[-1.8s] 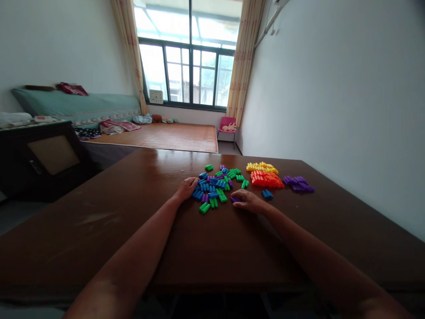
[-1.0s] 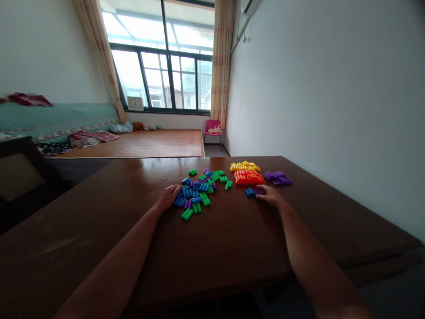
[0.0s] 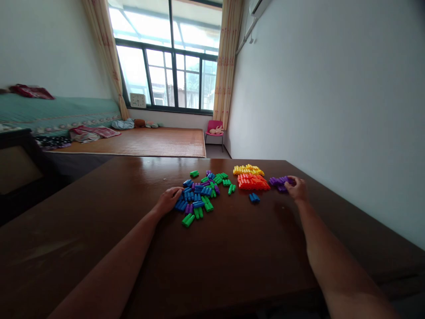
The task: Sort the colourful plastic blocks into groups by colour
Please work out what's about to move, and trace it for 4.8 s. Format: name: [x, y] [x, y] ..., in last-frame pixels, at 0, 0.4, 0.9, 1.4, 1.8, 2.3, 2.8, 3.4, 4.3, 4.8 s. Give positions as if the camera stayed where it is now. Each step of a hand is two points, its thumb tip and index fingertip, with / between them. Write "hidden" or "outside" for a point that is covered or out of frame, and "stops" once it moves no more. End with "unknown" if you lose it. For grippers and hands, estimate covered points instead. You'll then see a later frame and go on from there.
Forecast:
purple block: [291, 182] [287, 187] stops
blue block: hidden hidden hidden [225, 187] [263, 198] stops
blue block: hidden hidden hidden hidden hidden [198, 191] [198, 191] [231, 199] [252, 195] [253, 196]
left hand: [183, 191]/[185, 191] [182, 191]/[185, 192] [182, 192]/[185, 192] [182, 192]/[186, 192] [182, 191]/[185, 191] [182, 192]/[185, 192] [182, 191]/[186, 192] [182, 191]/[186, 191] [170, 191]/[171, 190] [170, 194]/[174, 192]
right hand: [286, 182]/[287, 178] [284, 188]/[284, 185] [221, 201]/[217, 195] [226, 191]/[223, 184] [266, 203]/[263, 194] [256, 189]/[255, 187] [204, 189]/[202, 185] [235, 203]/[231, 197] [255, 199]/[252, 193] [213, 213]/[209, 200]

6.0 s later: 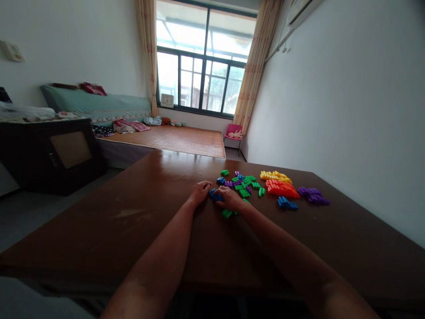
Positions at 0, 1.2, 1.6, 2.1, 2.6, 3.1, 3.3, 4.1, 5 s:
blue block: [237, 174] [243, 174] [306, 196] [298, 204] [303, 206] stops
blue block: [220, 181] [220, 181] [220, 181] [220, 181] [220, 181] [220, 181] [220, 181] [272, 198] [274, 200]
left hand: [209, 186]/[213, 186] [212, 187]/[214, 188] [214, 187]/[215, 187] [219, 188]/[215, 189] [222, 188]/[217, 190] [217, 189]/[217, 193] [212, 188]/[215, 192] [211, 186]/[213, 187] [219, 189]/[219, 191]
right hand: [218, 204]/[213, 196] [243, 179]/[242, 174] [298, 196]/[302, 195] [299, 199]/[303, 204] [315, 200]/[306, 202] [244, 188]/[241, 184] [220, 182]/[222, 177] [274, 204]/[268, 195] [256, 212]/[253, 205]

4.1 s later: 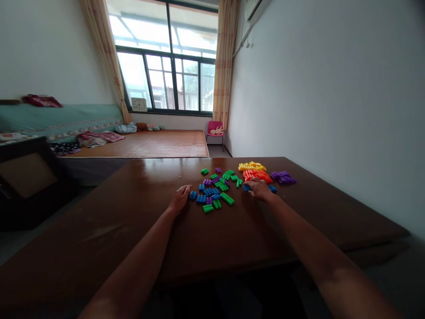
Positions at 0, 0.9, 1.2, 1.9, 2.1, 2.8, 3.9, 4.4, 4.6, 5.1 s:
long green block: [227, 198] [230, 201] [244, 203] [288, 193] [289, 192] [250, 190] [224, 197] [224, 197] hidden hidden
green block: [208, 208] [208, 208] [208, 208] [208, 208] [208, 208] [208, 208] [208, 208] [209, 212] [216, 204] [215, 206]
left hand: [189, 188]/[192, 188] [197, 189]/[199, 190] [198, 189]/[199, 190] [199, 190]/[200, 191] [199, 190]/[200, 191] [205, 186]/[206, 181] [198, 187]/[202, 188] [199, 188]/[202, 190] stops
right hand: [249, 193]/[244, 186] [234, 204]/[231, 197] [248, 206]/[246, 200] [288, 194]/[290, 192] [289, 194]/[291, 191] [253, 195]/[251, 187] [225, 195]/[224, 193] [210, 216]/[206, 210] [220, 197]/[217, 192] [228, 193]/[227, 194]

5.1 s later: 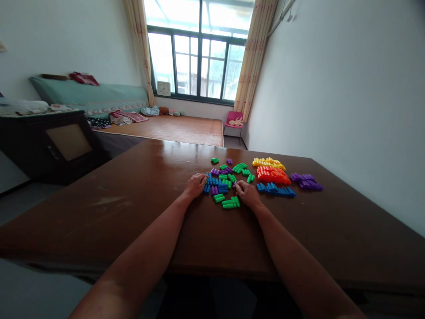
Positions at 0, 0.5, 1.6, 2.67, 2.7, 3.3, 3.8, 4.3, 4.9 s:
green block: [215, 160] [215, 160] [242, 164] [309, 195] [310, 195] [313, 196] stops
green block: hidden hidden hidden hidden hidden hidden [231, 178] [232, 175] [339, 206]
right hand: [237, 186]/[235, 188] [231, 185]/[228, 183] [241, 165]/[241, 161] [306, 196]/[314, 193] [307, 196]/[314, 193] [311, 198]/[317, 197] [297, 183]/[299, 176] [230, 178]/[230, 174] [336, 206]/[335, 197]

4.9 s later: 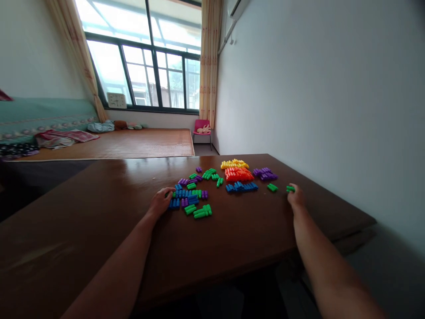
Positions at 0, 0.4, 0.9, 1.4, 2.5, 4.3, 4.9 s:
green block: [290, 189] [278, 191] [275, 184] hidden [276, 187] stops
green block: hidden hidden hidden [212, 171] [209, 174] [289, 183] [282, 186]
left hand: [172, 192]/[176, 191] [173, 193]/[176, 192] [173, 193]/[176, 192] [173, 193]/[176, 192] [174, 194]/[178, 194] [166, 185]/[167, 186] [166, 187]/[168, 186]
right hand: [288, 190]/[286, 183] [282, 192]/[281, 184] [278, 186]/[280, 183] [267, 187]/[268, 183] [210, 174]/[209, 173] [291, 184]/[294, 185] [290, 185]/[288, 184]

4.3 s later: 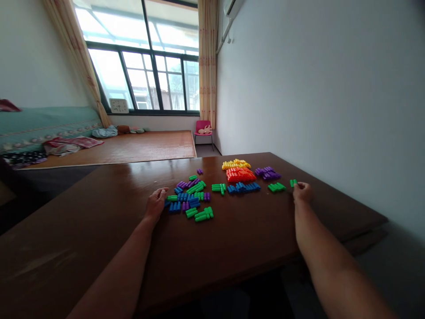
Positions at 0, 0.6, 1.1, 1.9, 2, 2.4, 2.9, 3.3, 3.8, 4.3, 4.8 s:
green block: [294, 183] [286, 186] stops
green block: [216, 188] [216, 188] [216, 188] [233, 174] [252, 171] [290, 187] [290, 183] [287, 184] [285, 187] stops
left hand: [167, 189]/[168, 190] [167, 191]/[169, 190] [168, 192]/[173, 191] [170, 192]/[174, 192] [169, 192]/[173, 191] [169, 192]/[172, 191] [169, 192]/[172, 191] [169, 192]/[172, 191] [171, 193]/[175, 192] stops
right hand: [295, 183]/[298, 184] [294, 184]/[292, 183] [231, 188]/[225, 184] [234, 175]/[234, 172] [255, 173]/[255, 171] [296, 185]/[299, 187] [295, 182]/[295, 182] [295, 183]/[293, 182] [234, 191]/[229, 187] [202, 191]/[193, 188] [202, 191]/[198, 183]

